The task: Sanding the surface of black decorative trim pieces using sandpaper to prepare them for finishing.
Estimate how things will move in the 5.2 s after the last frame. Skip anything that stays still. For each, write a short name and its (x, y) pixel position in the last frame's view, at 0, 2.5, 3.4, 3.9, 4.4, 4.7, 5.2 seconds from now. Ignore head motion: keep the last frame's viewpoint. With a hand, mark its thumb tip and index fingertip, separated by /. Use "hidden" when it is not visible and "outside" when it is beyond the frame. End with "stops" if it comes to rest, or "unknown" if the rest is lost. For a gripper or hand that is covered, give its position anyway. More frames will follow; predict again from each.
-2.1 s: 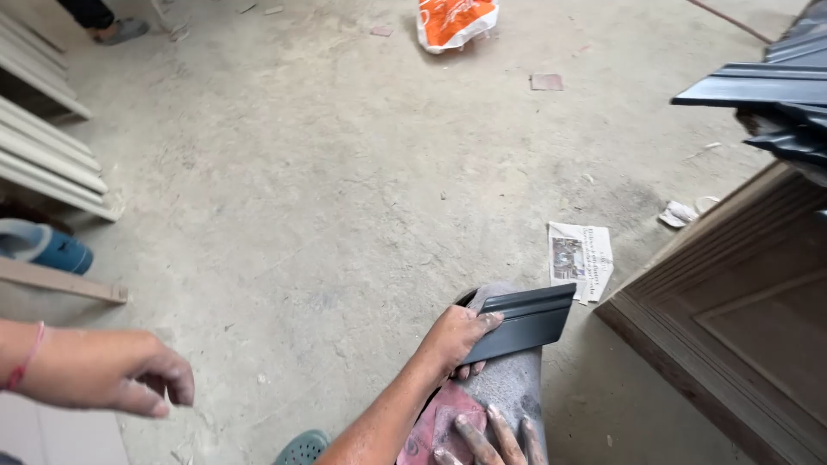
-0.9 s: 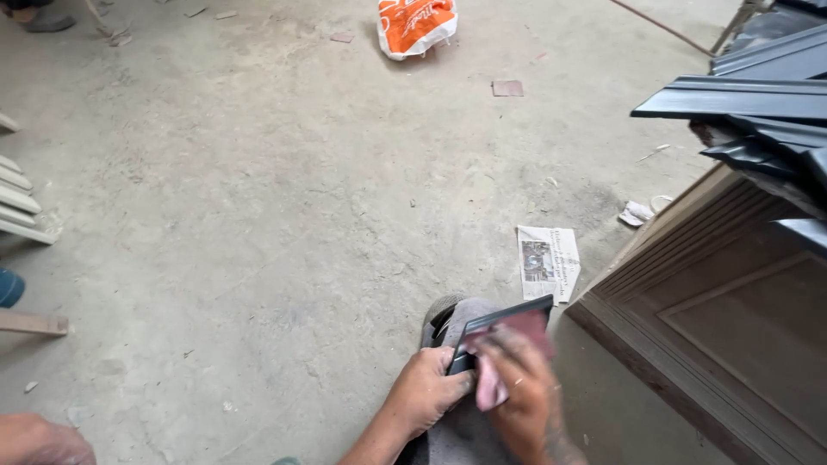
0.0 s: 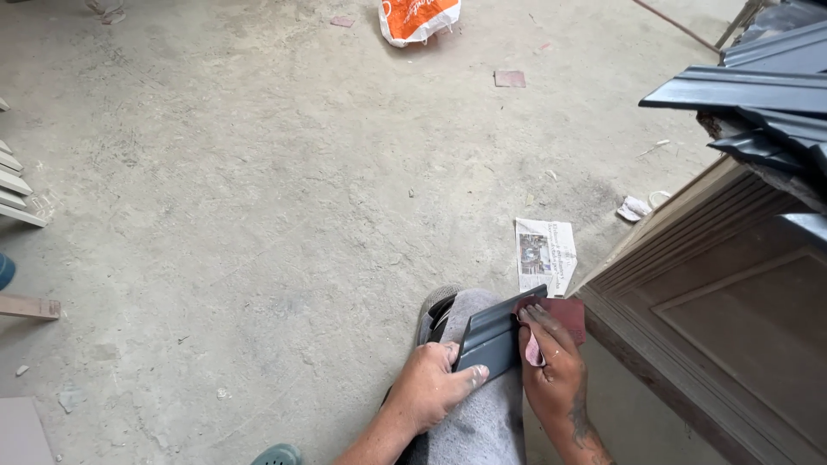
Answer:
reddish sandpaper sheet: (556, 323) outside outside outside (718, 206) (515, 308) (485, 324)
black mitered trim piece: (498, 336) outside stops
black mitered trim piece: hidden outside outside outside (555, 256) (445, 330) (446, 315)
right hand: (518, 334)/(514, 315) outside outside outside (629, 280)/(627, 247) (476, 341)/(470, 323) (471, 361)/(501, 293)

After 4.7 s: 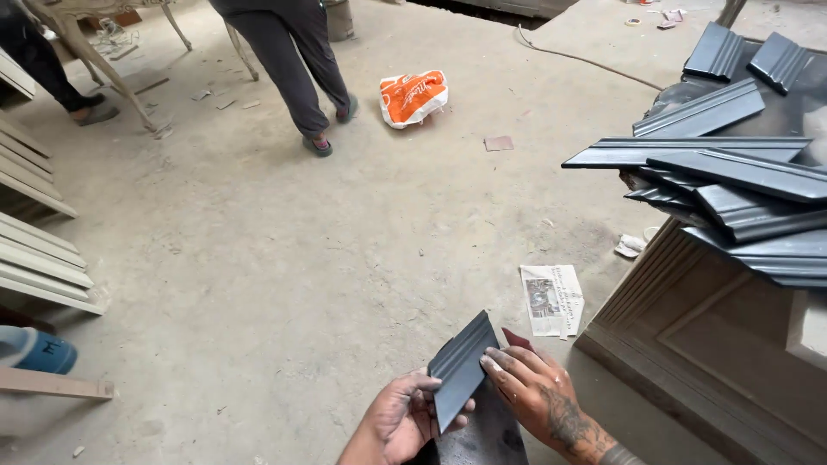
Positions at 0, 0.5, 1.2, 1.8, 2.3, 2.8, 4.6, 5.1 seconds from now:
reddish sandpaper sheet: (518, 342) (496, 360) (540, 353) (539, 352) (523, 352) (526, 345) (489, 395) (503, 381)
black mitered trim piece: (461, 368) (462, 357) (475, 357) (475, 353) (475, 357) (484, 365) (494, 353) (490, 355)
left hand: (442, 383)/(449, 373) (452, 347)/(452, 359) (461, 349)/(452, 364) (458, 349)/(454, 361) (470, 347)/(459, 348) (479, 353)/(478, 361) (483, 352)/(457, 368) (481, 353)/(460, 370)
right hand: (489, 375)/(481, 359) (487, 394)/(506, 332) (541, 353)/(565, 320) (560, 349)/(560, 342) (499, 366)/(492, 346) (516, 353)/(507, 334) (483, 430)/(472, 392) (499, 404)/(487, 376)

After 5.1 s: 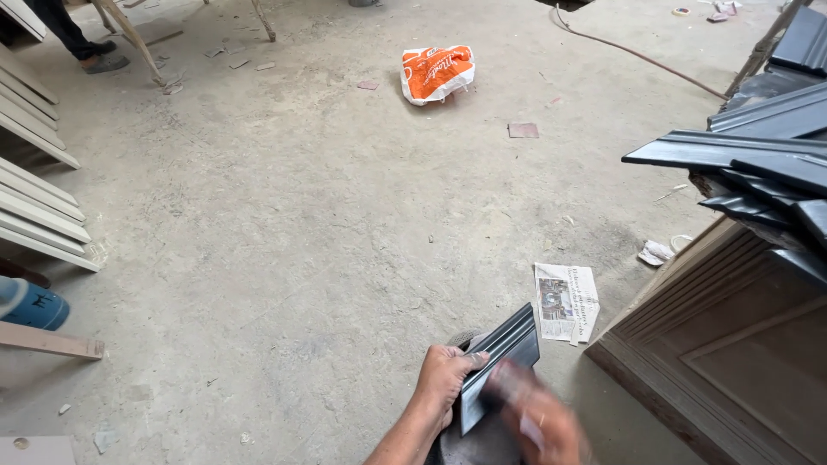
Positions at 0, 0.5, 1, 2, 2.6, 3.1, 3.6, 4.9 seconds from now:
reddish sandpaper sheet: (513, 389) (555, 353) (491, 380) (508, 358) (501, 371) (515, 350) (547, 331) (538, 326)
black mitered trim piece: (500, 359) (487, 364) (518, 354) (487, 366) (487, 364) (477, 373) (480, 376) (482, 363)
left hand: (491, 356)/(467, 373) (472, 355)/(469, 363) (474, 355)/(463, 373) (470, 353)/(459, 375) (464, 353)/(458, 383) (459, 353)/(442, 383) (460, 357)/(463, 361) (473, 402)/(469, 433)
right hand: (505, 413)/(495, 382) (543, 354)/(535, 333) (460, 411)/(448, 392) (504, 397)/(469, 372) (512, 404)/(463, 373) (493, 375)/(479, 351) (505, 352)/(503, 334) (508, 353)/(498, 329)

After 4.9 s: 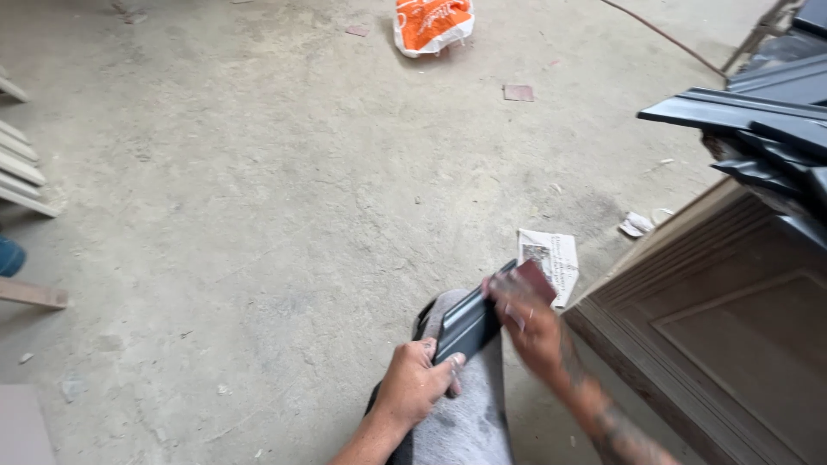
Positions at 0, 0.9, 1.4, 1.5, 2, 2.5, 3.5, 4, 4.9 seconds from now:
reddish sandpaper sheet: (530, 285) (474, 302) (492, 291) (519, 267) (493, 291) (600, 287) (536, 260) (553, 264) (541, 354)
black mitered trim piece: (472, 320) (469, 323) (472, 326) (479, 324) (473, 329) (487, 315) (486, 325) (490, 322) (479, 333)
left hand: (460, 358)/(455, 387) (465, 353)/(444, 373) (468, 357)/(443, 374) (468, 359)/(452, 377) (472, 357)/(448, 376) (471, 359)/(442, 377) (473, 363)/(443, 382) (474, 358)/(461, 374) (439, 354)/(417, 349)
right hand: (498, 311)/(489, 287) (472, 317)/(457, 309) (487, 314)/(473, 305) (527, 289)/(502, 273) (488, 306)/(474, 298) (577, 292)/(581, 258) (512, 293)/(498, 274) (527, 282)/(518, 267) (523, 359)/(534, 361)

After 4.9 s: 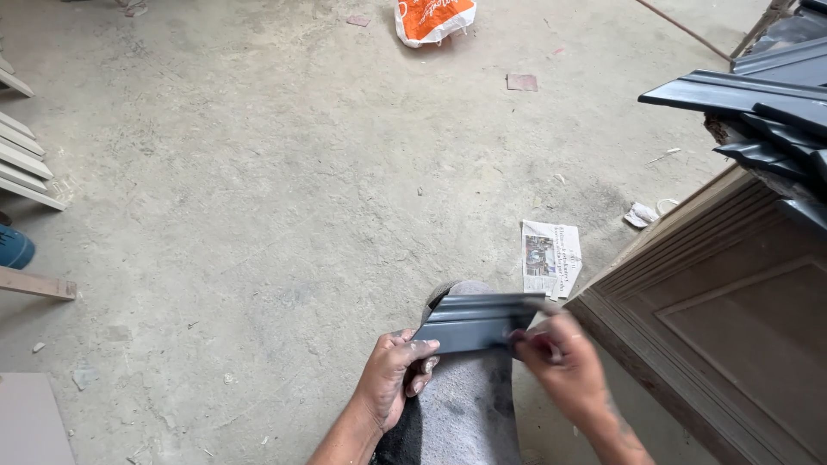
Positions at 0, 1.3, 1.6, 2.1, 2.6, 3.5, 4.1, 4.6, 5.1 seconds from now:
reddish sandpaper sheet: (540, 344) (468, 344) (489, 336) (460, 349) (583, 319) (517, 351) (482, 388) (522, 346) (532, 330)
black mitered trim piece: (478, 323) (485, 313) (479, 319) (493, 309) (489, 323) (491, 330) (496, 327) (487, 328) (488, 326)
left hand: (438, 344)/(417, 339) (470, 350)/(450, 371) (466, 352)/(453, 376) (466, 355)/(458, 380) (455, 348)/(451, 362) (479, 322)/(478, 349) (477, 324)/(477, 347) (476, 325)/(448, 353) (478, 321)/(446, 344)
right hand: (523, 348)/(533, 350) (470, 333)/(460, 324) (487, 332)/(477, 317) (457, 337)/(456, 326) (573, 318)/(565, 309) (515, 379)/(481, 348) (450, 422)/(431, 393) (529, 366)/(500, 336) (526, 343)/(514, 314)

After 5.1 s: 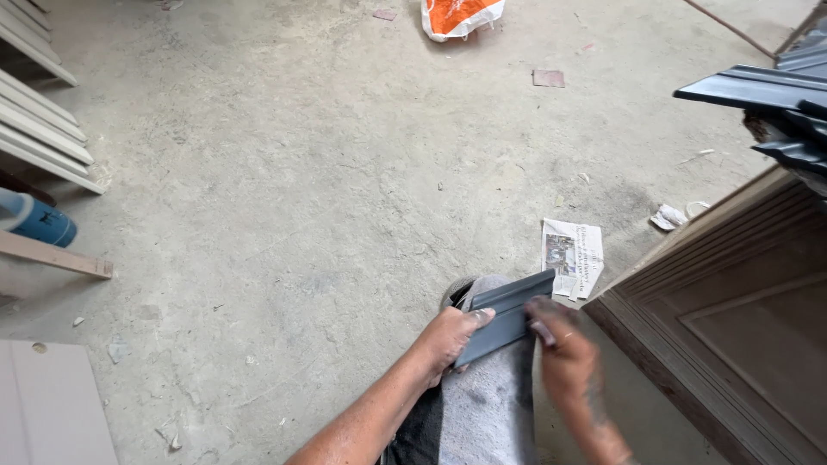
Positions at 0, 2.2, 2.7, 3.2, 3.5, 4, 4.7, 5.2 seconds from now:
reddish sandpaper sheet: (548, 323) outside outside (747, 353) (601, 385) (588, 297) (498, 332) (527, 311)
black mitered trim piece: hidden outside outside (575, 299) (471, 384) (462, 283) (495, 288) (501, 294)
right hand: (542, 335)/(530, 306) outside outside (653, 325)/(654, 310) (531, 389)/(522, 361) (558, 312)/(568, 294) (466, 375)/(455, 347) (519, 337)/(500, 312)

